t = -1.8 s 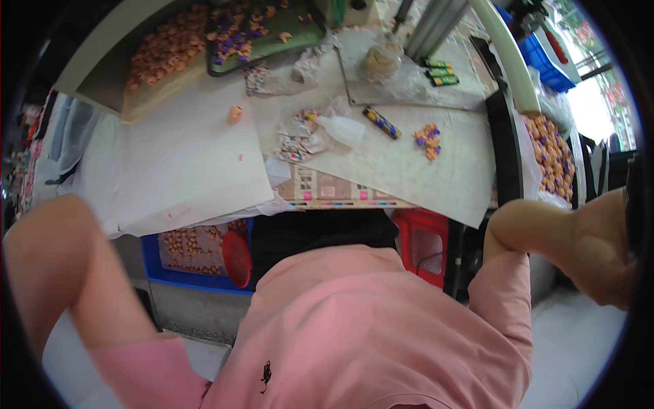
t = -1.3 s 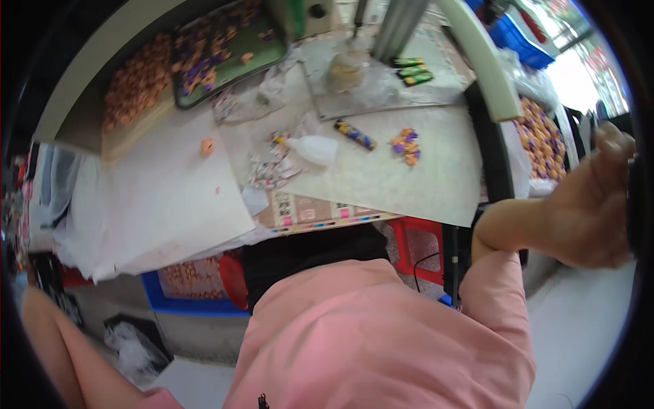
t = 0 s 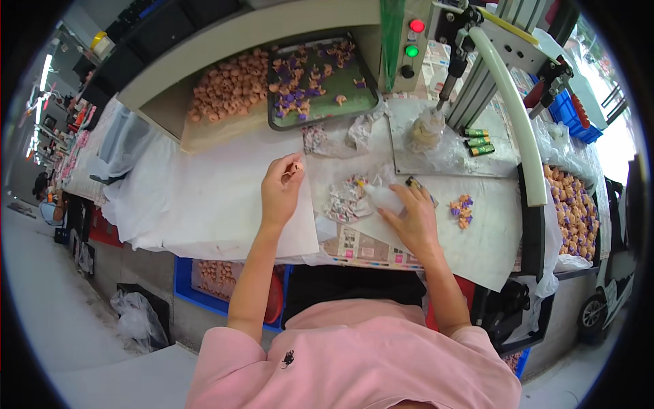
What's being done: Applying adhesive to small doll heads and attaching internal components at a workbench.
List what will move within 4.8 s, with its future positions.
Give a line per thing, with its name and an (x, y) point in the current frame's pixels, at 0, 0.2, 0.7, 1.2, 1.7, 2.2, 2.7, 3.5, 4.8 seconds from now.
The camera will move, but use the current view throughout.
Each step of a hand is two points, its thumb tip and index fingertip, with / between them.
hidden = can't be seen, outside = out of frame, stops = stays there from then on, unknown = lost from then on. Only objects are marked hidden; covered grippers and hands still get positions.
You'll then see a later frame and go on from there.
white glue bottle with yellow tip: (384, 198) (398, 200) (415, 238) (408, 240) (414, 243) (410, 245) (415, 245) (382, 208) (392, 197)
peach doll head: (295, 164) (324, 198) (361, 222) (364, 223) (364, 225) (364, 224) (364, 224) (376, 231) (396, 239)
left hand: (301, 173)/(300, 161) (321, 199)/(324, 186) (356, 228)/(359, 211) (359, 228)/(363, 212) (359, 230)/(362, 214) (361, 234)/(361, 215) (362, 235)/(361, 216) (361, 239)/(362, 221) (388, 243)/(392, 228)
right hand: (389, 210)/(396, 189) (394, 212)/(404, 195) (400, 244)/(416, 228) (394, 247)/(409, 230) (400, 248)/(415, 233) (396, 249)/(411, 235) (400, 248)/(415, 235) (397, 217)/(407, 204) (411, 245)/(410, 230)

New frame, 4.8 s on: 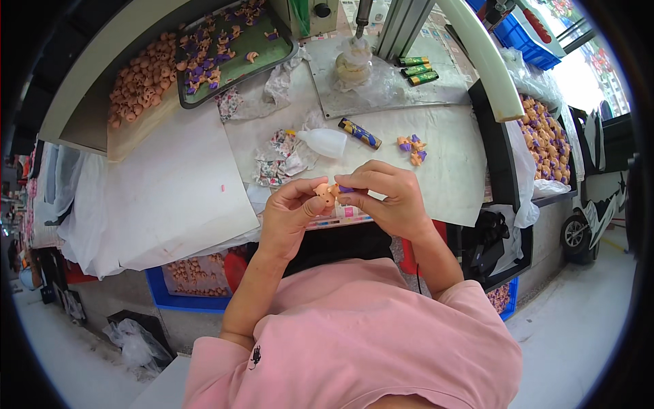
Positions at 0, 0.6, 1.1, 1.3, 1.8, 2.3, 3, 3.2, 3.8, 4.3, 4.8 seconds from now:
cream press lever: (483, 53) (483, 53) (483, 53) (483, 53) hidden hidden hidden hidden hidden (451, 20) (451, 20)
peach doll head: (324, 193) (325, 198) (309, 183) (291, 172) (270, 157) (298, 97) (364, 63) (366, 63) (358, 66) hidden hidden
purple and peach doll body: (343, 189) (342, 191) (324, 178) (294, 156) (262, 141) (290, 84) (369, 57) (369, 56) hidden hidden hidden
assembled doll with purple body: hidden hidden hidden hidden (367, 56) (421, 56) hidden hidden hidden hidden hidden
left hand: (320, 199)/(323, 180) (324, 201)/(326, 186) (306, 188)/(309, 175) (282, 173)/(292, 165) (262, 163)/(272, 145) (289, 102)/(296, 93) (362, 71)/(360, 54) (364, 72)/(362, 56) (357, 73)/(356, 57) (170, 75)/(162, 62) (152, 83)/(143, 77)
right hand: (348, 197)/(341, 179) (344, 205)/(337, 183) (327, 192)/(318, 167) (384, 55)/(386, 11) outside (417, 65)/(418, 52) (520, 65)/(518, 52) unknown

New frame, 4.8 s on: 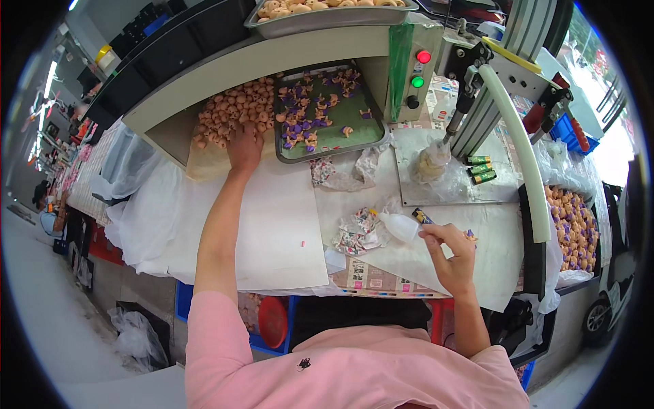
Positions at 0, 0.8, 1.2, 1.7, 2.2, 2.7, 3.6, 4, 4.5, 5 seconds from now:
white glue bottle with yellow tip: (401, 226) (401, 226) (426, 259) (436, 268) (431, 270) (437, 269) (437, 272) (440, 262) (397, 241) (402, 233)
peach doll head: hidden (362, 230) (387, 258) (387, 252) (388, 254) (388, 255) (390, 256) (391, 255) (393, 266) (404, 268)
peach doll head: hidden hidden hidden (379, 272) (380, 273) (381, 272) (382, 273) (383, 273) (390, 284) (398, 284)
peach doll head: hidden hidden hidden hidden hidden (367, 264) (368, 265) (368, 265) (380, 281) (380, 280)
left hand: (258, 134)/(250, 125) (349, 234)/(357, 218) (383, 258)/(389, 245) (379, 253)/(387, 241) (380, 254)/(390, 245) (381, 256)/(388, 246) (383, 261)/(388, 246) (382, 261)/(389, 245) (379, 259)/(398, 256) (393, 266)/(406, 257)
right hand: (432, 236)/(429, 228) (409, 241)/(419, 225) (441, 265)/(456, 251) (419, 275)/(436, 257) (415, 276)/(431, 258) (420, 273)/(435, 259) (422, 275)/(437, 261) (430, 265)/(442, 254) (434, 248)/(443, 236) (455, 251)/(455, 241)

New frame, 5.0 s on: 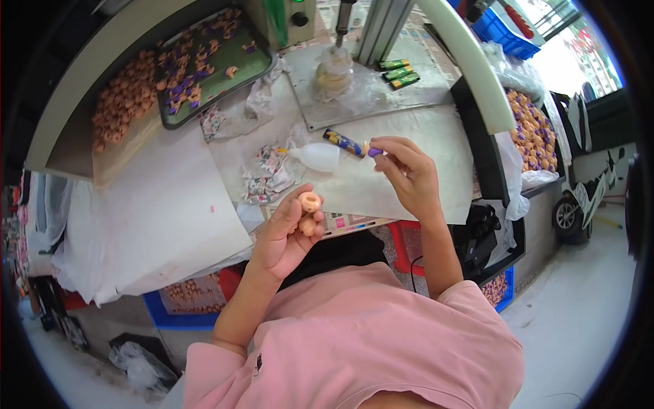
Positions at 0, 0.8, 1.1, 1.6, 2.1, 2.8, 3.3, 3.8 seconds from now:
peach doll head: hidden hidden hidden hidden (340, 74) (344, 69) (436, 117) (562, 156)
purple and peach doll body: hidden hidden hidden hidden (342, 66) (356, 66) (450, 114) hidden
peach doll head: (310, 201) (315, 216) (322, 219) (310, 209) (313, 218) (285, 202) (313, 173) (344, 98)
purple and peach doll body: (372, 151) (332, 215) (339, 215) (324, 204) (322, 207) (284, 185) (309, 156) (340, 82)
peach doll head: (308, 224) hidden hidden hidden hidden (280, 236) (305, 210) hidden
left hand: (293, 203)/(310, 186) (308, 217)/(316, 205) (314, 218)/(320, 212) (303, 214)/(310, 203) (302, 220)/(315, 204) (270, 208)/(284, 188) (299, 179)/(311, 160) (340, 100)/(346, 93)
right hand: (377, 163)/(373, 151) (341, 220)/(328, 207) (344, 221)/(333, 210) (337, 211)/(320, 195) unknown

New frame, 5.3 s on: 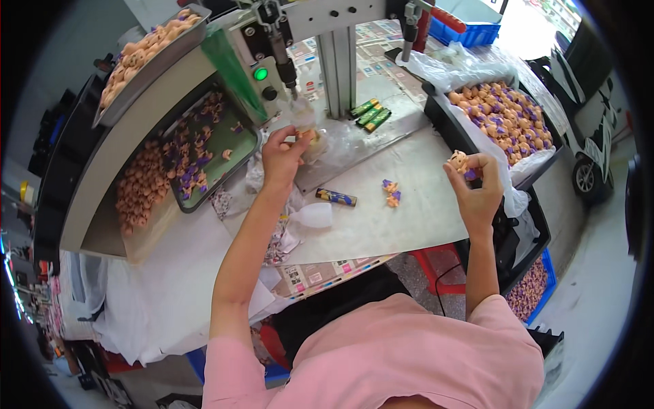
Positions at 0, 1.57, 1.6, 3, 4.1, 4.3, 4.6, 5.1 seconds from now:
cream press lever: hidden (366, 52) (367, 71) (354, 86) stops
peach doll head: (458, 162) (401, 223) (400, 223) (309, 281) (294, 285) (293, 299) (259, 298) hidden
purple and peach doll body: (470, 174) (414, 222) (414, 222) hidden (317, 275) (321, 283) (321, 293) (368, 293)
left hand: (310, 137)/(300, 133) (327, 40)/(342, 24) (329, 53)/(347, 35) (314, 278)/(321, 266) (285, 277)/(305, 264) (279, 282)/(308, 272) (248, 276)/(268, 262) (77, 60)/(77, 56)
right hand: (451, 165)/(471, 166) (389, 227)/(402, 205) (389, 229)/(400, 206) (326, 256)/(327, 273) (304, 278)/(313, 276) (303, 287)/(313, 283) (312, 309)/(314, 297) (353, 306)/(356, 295)

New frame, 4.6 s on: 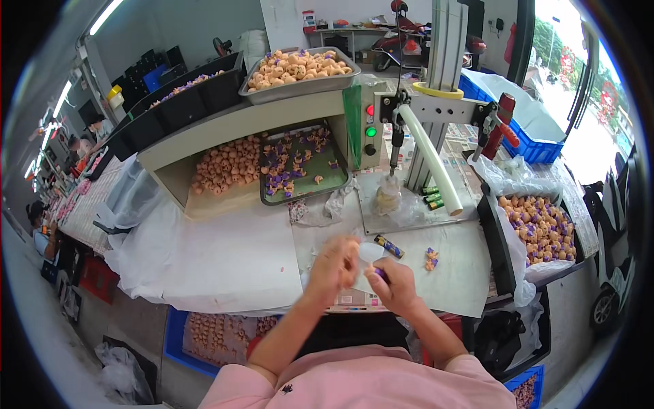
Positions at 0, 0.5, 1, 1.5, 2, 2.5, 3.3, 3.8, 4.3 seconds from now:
white glue bottle with yellow tip: (369, 252) (369, 252) (369, 252) (369, 252) (374, 258) (381, 283) (378, 284) (376, 286) (381, 277)
purple and peach doll body: (377, 272) (401, 289) (419, 270) (406, 270) (394, 269) (382, 268) stops
peach doll head: hidden hidden (288, 164) (333, 277) (325, 274) (332, 277) (335, 278) stops
peach doll head: hidden hidden (291, 180) (326, 288) hidden hidden (321, 286) stops
left hand: (344, 240)/(355, 241) (284, 58)/(281, 54) (290, 151)/(295, 153) (325, 273)/(335, 267) (319, 275)/(326, 265) (329, 281)/(333, 270) (334, 283)/(335, 272) stops
right hand: (369, 278)/(372, 273) (391, 290)/(394, 286) (417, 272)/(420, 267) (377, 258)/(377, 248) (355, 264)/(361, 250) (355, 283)/(368, 272) (359, 283)/(371, 272) (361, 285)/(373, 275) (366, 278)/(378, 269)

